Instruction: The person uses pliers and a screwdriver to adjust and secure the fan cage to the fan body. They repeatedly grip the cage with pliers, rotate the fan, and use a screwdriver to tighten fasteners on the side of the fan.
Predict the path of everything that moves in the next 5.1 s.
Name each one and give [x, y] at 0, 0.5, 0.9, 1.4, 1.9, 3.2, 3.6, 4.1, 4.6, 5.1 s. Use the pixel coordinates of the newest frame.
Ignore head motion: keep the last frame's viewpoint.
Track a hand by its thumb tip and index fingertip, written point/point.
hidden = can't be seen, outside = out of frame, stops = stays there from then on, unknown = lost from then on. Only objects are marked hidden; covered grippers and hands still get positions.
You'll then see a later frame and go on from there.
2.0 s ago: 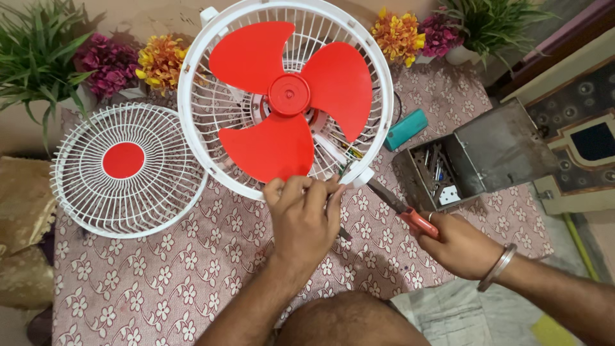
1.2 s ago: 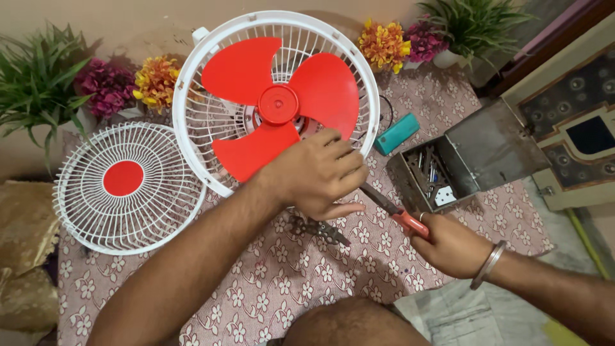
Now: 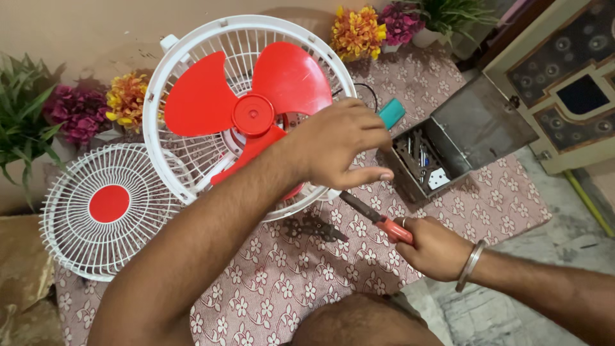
white table fan with red blades: [253, 115] [255, 116] [259, 116] [256, 120] [255, 123] [244, 110] [250, 111] [279, 113] [305, 117] [331, 135]
red-handled pliers: [381, 221] [389, 226] [393, 229] [385, 227] [386, 233] [360, 231] stops
small silver wrench: hidden hidden hidden hidden hidden [332, 148] [332, 167] [333, 180] [324, 194] [315, 209]
left hand: [385, 179]/[382, 151] [386, 209]/[391, 164] [379, 219]/[344, 169] [396, 198]/[353, 166] [396, 189]/[361, 164] [359, 230]/[320, 197] [326, 174]/[343, 177] [351, 188]/[345, 179] [360, 203]/[354, 212] [326, 224]/[313, 204]
right hand: [399, 245]/[399, 240] [402, 250]/[400, 245] [403, 250]/[397, 242] [402, 252]/[396, 245] [403, 255]/[399, 245] [368, 146]/[345, 122] [349, 157]/[339, 155] [370, 180]/[345, 169] [366, 209]/[357, 194] [337, 210]/[323, 199]

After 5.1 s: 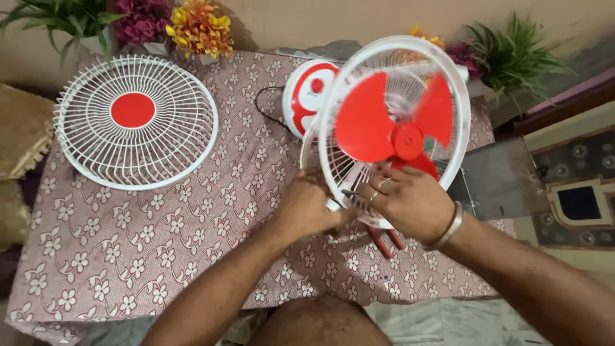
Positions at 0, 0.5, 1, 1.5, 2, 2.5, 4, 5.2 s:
white table fan with red blades: [399, 136] [387, 95] [347, 93] [338, 91] [336, 84] [338, 85] [316, 71] [313, 79]
small silver wrench: [352, 195] hidden hidden hidden [288, 150] [287, 144] [290, 145] [265, 151]
left hand: [354, 214]/[347, 191] [335, 108]/[333, 118] [273, 137]/[282, 137] [306, 179]/[231, 115] [306, 171]/[228, 91] [284, 167]/[259, 120] [267, 158]/[232, 126] [259, 165]/[232, 133]
right hand: [372, 205]/[363, 189] [349, 109]/[353, 104] [285, 135]/[283, 130] [281, 135]/[276, 107] [298, 161]/[296, 149] [283, 157]/[288, 148] [304, 155]/[295, 140] [283, 170]/[274, 149]

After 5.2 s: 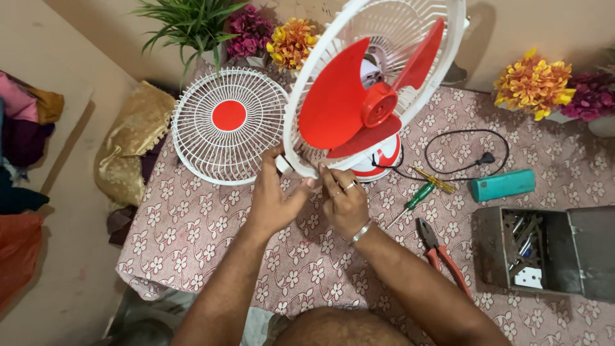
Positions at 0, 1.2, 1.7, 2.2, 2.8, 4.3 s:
small silver wrench: [317, 167] hidden [318, 165] [313, 164] [305, 157] [312, 163]
right hand: [332, 189]/[325, 166] [310, 154]/[310, 152] [334, 181]/[332, 172] [328, 182]/[325, 168] [320, 174]/[325, 173] [330, 180]/[324, 159]

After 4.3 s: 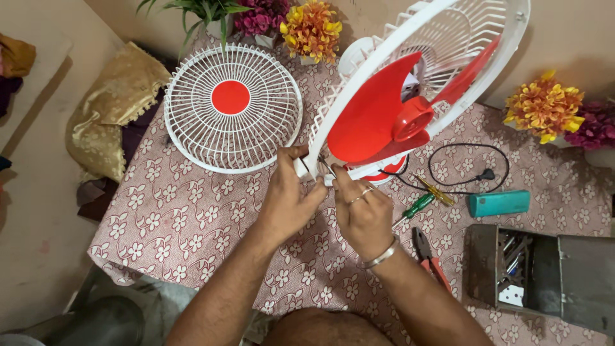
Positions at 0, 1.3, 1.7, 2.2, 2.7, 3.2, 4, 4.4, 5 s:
white table fan with red blades: [407, 108] [406, 106] [399, 108] [395, 112] [396, 111] [405, 106] [420, 99] [418, 102] [424, 110]
small silver wrench: [328, 169] hidden [428, 234] [445, 234] [448, 241] [451, 247] stops
left hand: [322, 180]/[301, 149] [318, 178]/[298, 151] [317, 180]/[295, 151] [317, 180]/[297, 151] [317, 182]/[297, 153] [304, 155]/[291, 122] [300, 53]/[307, 72] [278, 52]/[313, 66] [299, 63]/[308, 80]
right hand: [340, 185]/[337, 164] [352, 188]/[354, 181] [428, 229]/[430, 229] [451, 244]/[453, 234] [463, 145]/[467, 130] [518, 59]/[515, 57] [558, 101]/[585, 72] [559, 29]/[543, 34] [577, 40]/[553, 50]

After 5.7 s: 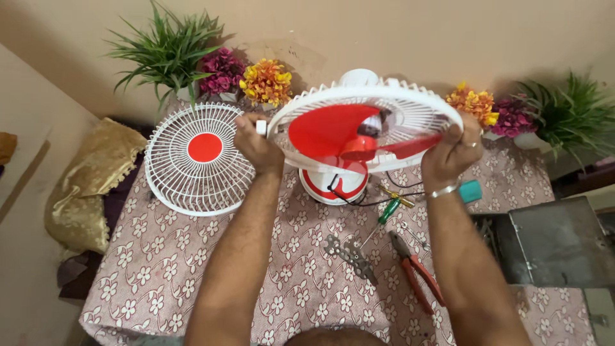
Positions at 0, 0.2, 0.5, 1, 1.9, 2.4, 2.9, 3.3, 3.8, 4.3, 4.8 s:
white table fan with red blades: [357, 139] [365, 146] [366, 139] [364, 137] [365, 132] [370, 122] [366, 113] [321, 87] [347, 97] [350, 113] [355, 120]
black power cord with plug: [399, 185] [399, 185] [399, 185] [399, 185] [399, 185] [420, 182] [426, 186] [414, 178] [431, 169] [467, 166] [467, 166]
left hand: [238, 124]/[268, 125] [242, 141]/[273, 134] [258, 143]/[274, 131] [299, 177]/[276, 132] [294, 159]/[267, 132] [301, 154]/[277, 122] [302, 154]/[275, 122] [280, 146]/[257, 128] [282, 164]/[265, 141] [290, 167]/[277, 151] [277, 167]/[284, 160]
right hand: [456, 128]/[449, 117] [472, 130]/[460, 117] [464, 113]/[463, 93] [437, 156]/[459, 116] [430, 140]/[454, 125] [351, 217]/[356, 210] [382, 202]/[387, 198] [422, 154]/[424, 149] [458, 140]/[485, 124] [424, 178]/[430, 154] [353, 179]/[355, 164]

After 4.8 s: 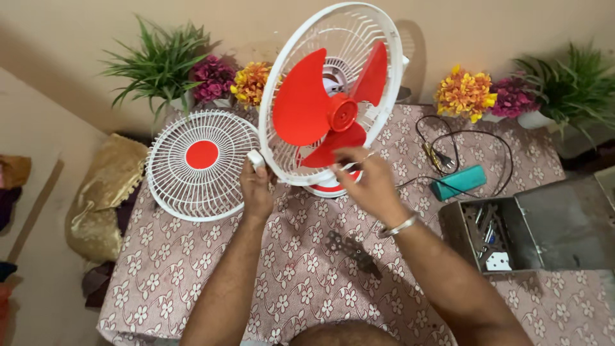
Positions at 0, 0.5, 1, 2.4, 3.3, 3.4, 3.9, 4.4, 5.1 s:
white table fan with red blades: [336, 110] [339, 107] [342, 105] [339, 111] [338, 121] [339, 123] [340, 125] [333, 126] [332, 133]
left hand: [262, 163]/[270, 155] [252, 159]/[278, 166] [253, 155]/[280, 167] [258, 175]/[254, 168] [285, 194]/[262, 166] [284, 195]/[263, 166] [285, 196]/[266, 167] [274, 192]/[253, 170] [268, 189]/[244, 155]
right hand: [334, 169]/[335, 154] [277, 177]/[284, 160] [283, 175]/[289, 163] [301, 171]/[297, 158] [277, 163]/[274, 165] [277, 164]/[274, 159] [281, 168]/[275, 165] [283, 183]/[282, 175] [281, 171]/[279, 163]

